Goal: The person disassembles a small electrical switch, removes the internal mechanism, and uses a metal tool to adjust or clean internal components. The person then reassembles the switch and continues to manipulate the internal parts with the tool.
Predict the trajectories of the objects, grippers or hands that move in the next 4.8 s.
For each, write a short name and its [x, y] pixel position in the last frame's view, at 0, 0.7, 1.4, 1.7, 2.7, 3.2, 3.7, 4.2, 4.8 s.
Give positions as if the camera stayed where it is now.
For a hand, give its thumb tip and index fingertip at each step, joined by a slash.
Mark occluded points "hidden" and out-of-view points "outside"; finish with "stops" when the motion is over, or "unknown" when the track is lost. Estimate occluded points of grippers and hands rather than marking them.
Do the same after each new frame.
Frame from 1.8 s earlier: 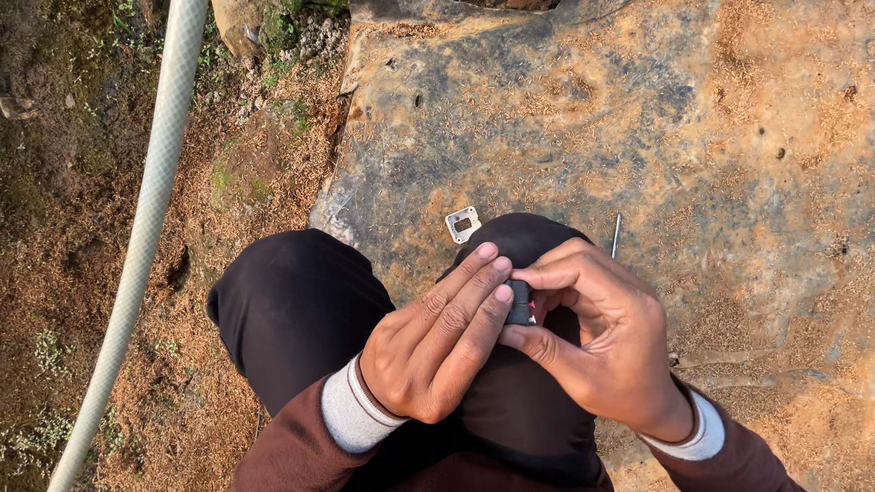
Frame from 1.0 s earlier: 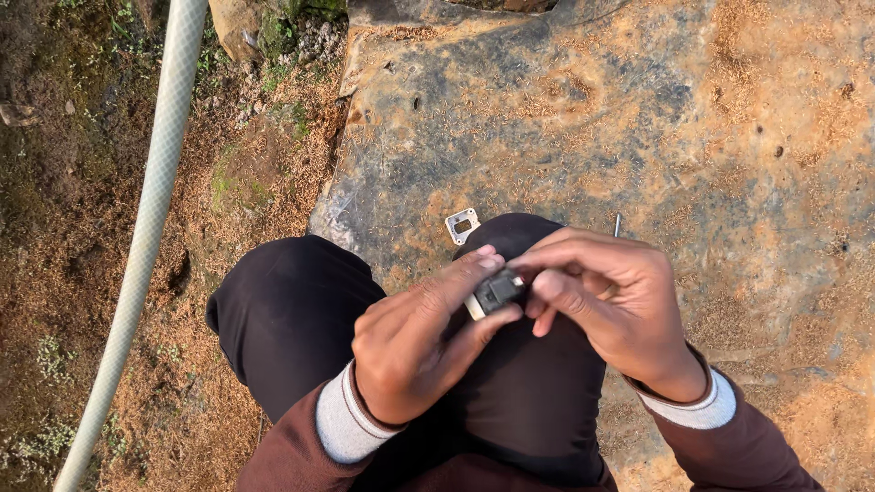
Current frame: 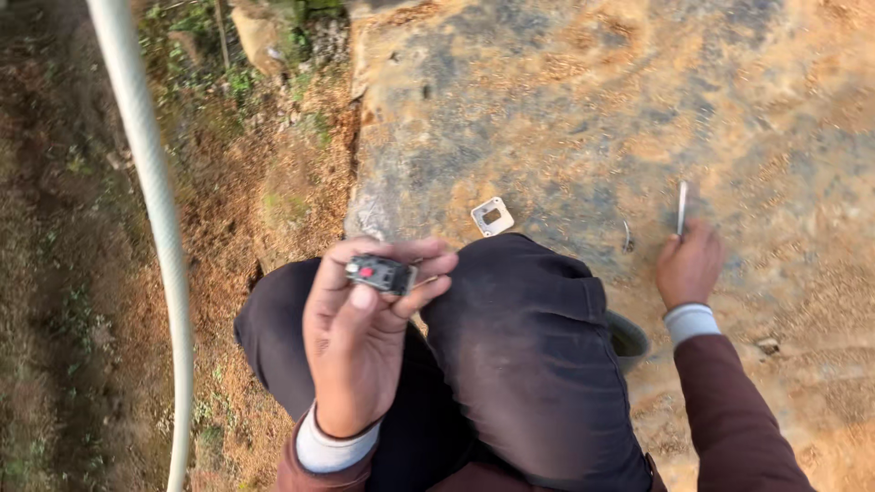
small black switch with red and white buttons: [380, 275] [444, 317] [470, 335] [483, 335] [461, 318] [456, 312] [460, 325] [493, 342] [505, 357]
metal T-shaped socket wrench screwdriver: [681, 219] [527, 371] [567, 357] [597, 367] [675, 289] [734, 358] [756, 392] [754, 455] [777, 455]
left hand: [363, 285]/[381, 250] [452, 340]/[433, 289] [477, 357]/[452, 313] [480, 357]/[460, 314] [449, 345]/[449, 300] [462, 332]/[440, 296] [462, 339]/[446, 310] [479, 364]/[467, 345] [485, 393]/[488, 364]
right hand: [672, 214]/[684, 207] [597, 374]/[558, 348] [665, 391]/[593, 350] [695, 433]/[616, 357] [705, 300]/[702, 274] [755, 362]/[782, 365] [772, 399]/[784, 365] [770, 457]/[795, 405] [787, 455]/[784, 425]

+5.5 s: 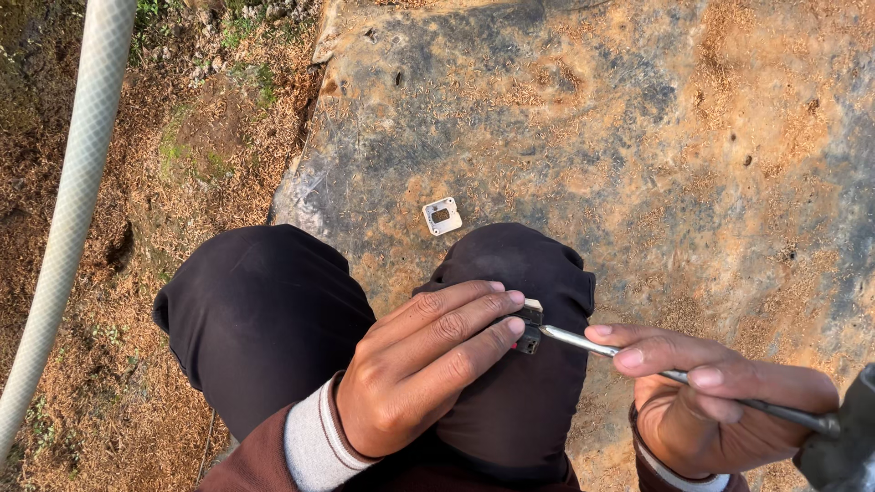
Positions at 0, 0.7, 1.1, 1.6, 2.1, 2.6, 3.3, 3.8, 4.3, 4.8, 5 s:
small black switch with red and white buttons: [529, 325] [522, 328] [518, 324] [513, 323] [503, 322] [498, 323] [503, 314] [518, 333] [500, 319] [457, 267] [454, 266]
metal T-shaped socket wrench screwdriver: [731, 395] [707, 431] [687, 416] [636, 451] [616, 452] [655, 432] [669, 359] [654, 328] [657, 329] [638, 331] [632, 331]
left hand: [499, 352]/[513, 317] [502, 347]/[502, 320] [500, 342]/[494, 317] [494, 334]/[492, 320] [483, 333]/[478, 328] [481, 333]/[476, 328] [487, 328]/[486, 307] [513, 337]/[523, 297] [504, 325]/[508, 275] [431, 273]/[465, 228] [423, 271]/[463, 232]
right hand: [725, 376]/[723, 352] [653, 426]/[681, 401] [671, 416]/[687, 396] [647, 471]/[646, 427] [587, 434]/[620, 413] [620, 410]/[633, 397] [654, 353]/[648, 345] [669, 329]/[645, 321] [671, 329]/[643, 318] [648, 328]/[628, 321] [644, 328]/[623, 324]

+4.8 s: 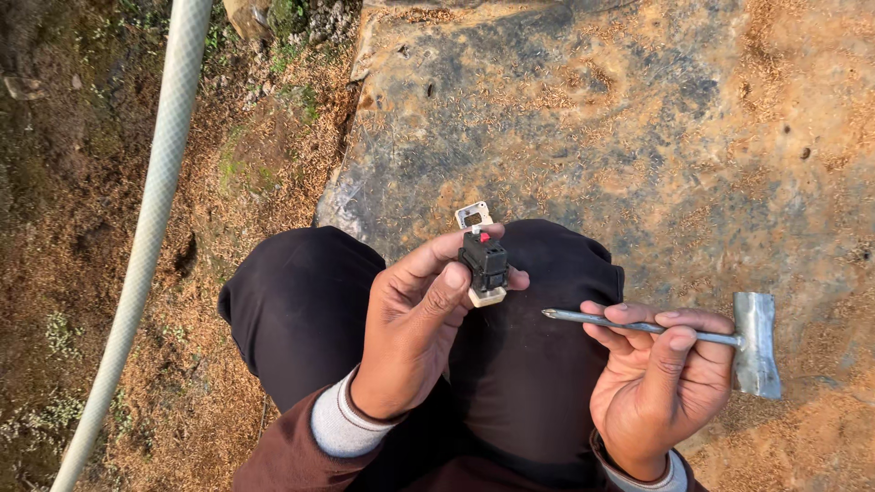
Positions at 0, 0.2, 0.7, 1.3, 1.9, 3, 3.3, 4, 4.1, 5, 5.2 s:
small black switch with red and white buttons: [484, 267] [482, 266] [516, 301] [527, 307] [511, 294] [524, 330] [533, 324] [519, 328] [517, 325] [534, 325] [521, 307]
metal T-shaped socket wrench screwdriver: [677, 332] [670, 332] [672, 334] [671, 334] [625, 260] [624, 277] stops
left hand: [459, 271]/[492, 229] [452, 271]/[490, 233] [523, 326]/[502, 246] [533, 339]/[517, 274] [498, 305]/[510, 253] [509, 326]/[519, 296] [521, 353]/[528, 280] [509, 354]/[508, 289] [512, 350]/[510, 289] [524, 343]/[528, 285] [514, 329]/[514, 271]
right hand: [686, 329]/[665, 321] [681, 329]/[660, 324] [679, 329]/[661, 318] [678, 331]/[658, 318] [614, 255]/[614, 257] [524, 356]/[551, 298] [534, 346]/[563, 289] [524, 351]/[559, 297] [522, 351]/[558, 297] [555, 337]/[555, 289] [538, 324]/[556, 287]

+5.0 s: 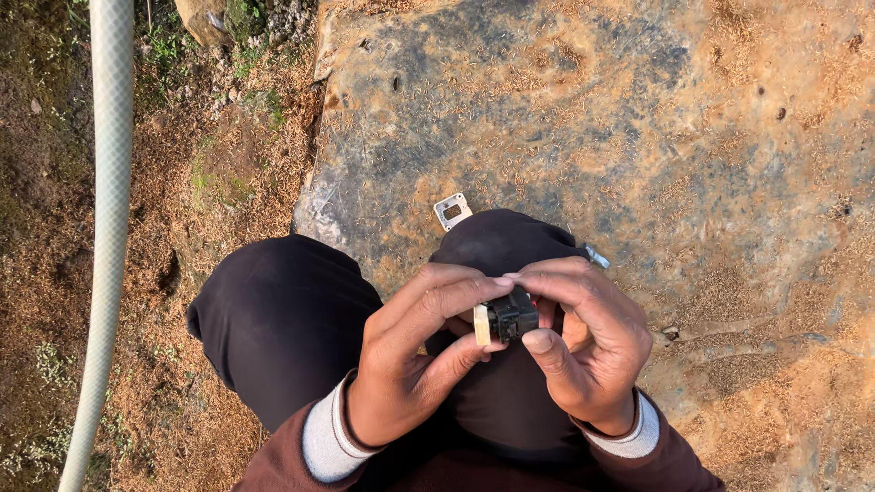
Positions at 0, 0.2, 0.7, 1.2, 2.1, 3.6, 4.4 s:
small black switch with red and white buttons: [506, 318] [492, 301] [483, 306] [483, 308] [497, 238] [478, 207] [487, 209]
left hand: [496, 337]/[495, 279] [486, 324]/[483, 265] [469, 313]/[483, 255] [469, 315]/[487, 252] [482, 250]/[504, 178] [468, 246]/[466, 193] [482, 247]/[478, 198]
right hand: [527, 328]/[526, 279] [512, 316]/[527, 277] [493, 335]/[519, 296] [487, 339]/[516, 298] [532, 253]/[585, 201] [528, 254]/[491, 132] [502, 255]/[474, 139]

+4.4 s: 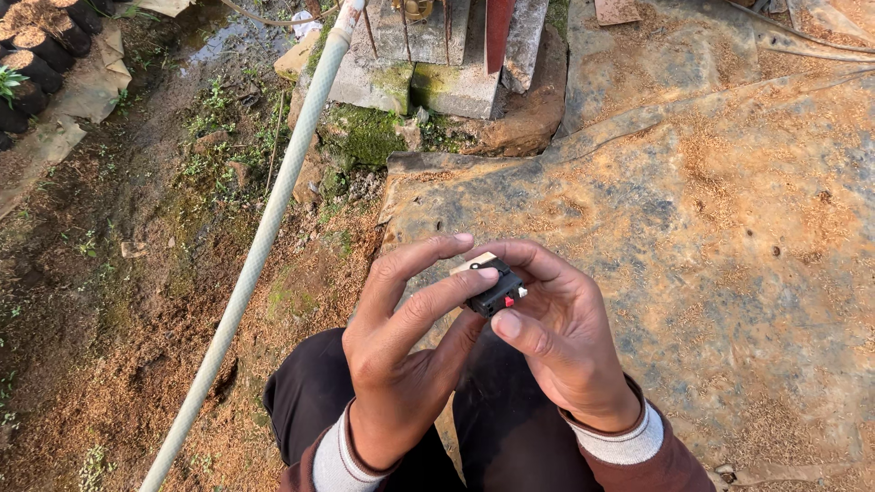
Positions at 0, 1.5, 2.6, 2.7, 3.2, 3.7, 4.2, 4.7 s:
small black switch with red and white buttons: [492, 286] [475, 332] [476, 306] [475, 307] [477, 298] [491, 314] [492, 301] [484, 300]
left hand: [490, 310]/[481, 268] [460, 363]/[463, 347] [478, 318]/[463, 293] [475, 317]/[463, 292] [477, 309]/[467, 283] [499, 316]/[478, 294] [494, 313]/[476, 276] [488, 313]/[468, 267]
right hand: [503, 318]/[486, 250] [448, 364]/[484, 287] [500, 313]/[477, 274] [498, 318]/[476, 275] [488, 326]/[462, 273] [506, 330]/[454, 289] [528, 298]/[478, 307] [525, 284]/[483, 300]

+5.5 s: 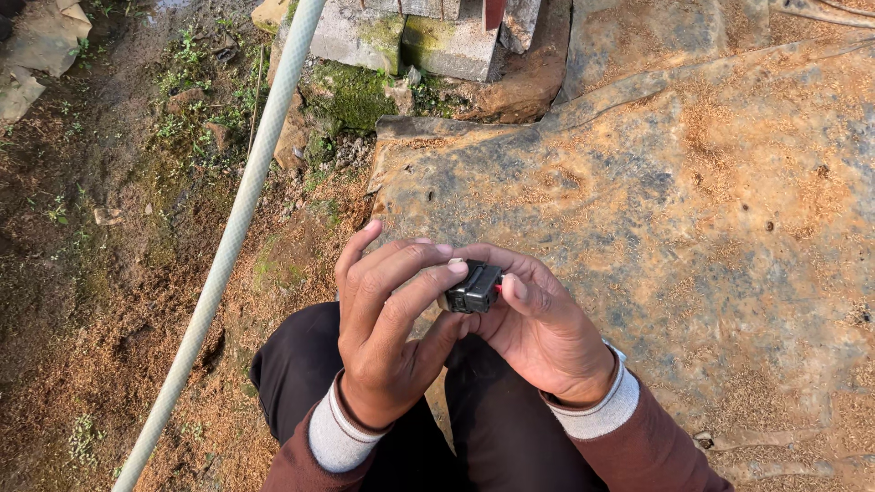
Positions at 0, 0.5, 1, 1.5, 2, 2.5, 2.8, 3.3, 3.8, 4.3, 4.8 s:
small black switch with red and white buttons: [473, 287] [461, 302] [448, 295] [448, 293] [445, 293] [442, 291] [441, 290] [440, 290] [442, 291] [440, 293] [456, 294]
left hand: [474, 307]/[454, 268] [467, 310]/[452, 280] [470, 308]/[444, 275] [467, 307]/[442, 275] [464, 307]/[439, 274] [461, 302]/[434, 270] [457, 301]/[433, 269] [459, 299]/[431, 267] [458, 303]/[434, 272] [447, 311]/[429, 271] [445, 307]/[439, 268]
right hand: [517, 277]/[455, 257] [483, 324]/[458, 268] [465, 319]/[453, 260] [465, 316]/[453, 261] [465, 316]/[452, 261] [462, 313]/[450, 259] [462, 312]/[447, 260] [460, 310]/[445, 259] [464, 310]/[449, 260] [456, 312]/[459, 268] [465, 311]/[466, 270]

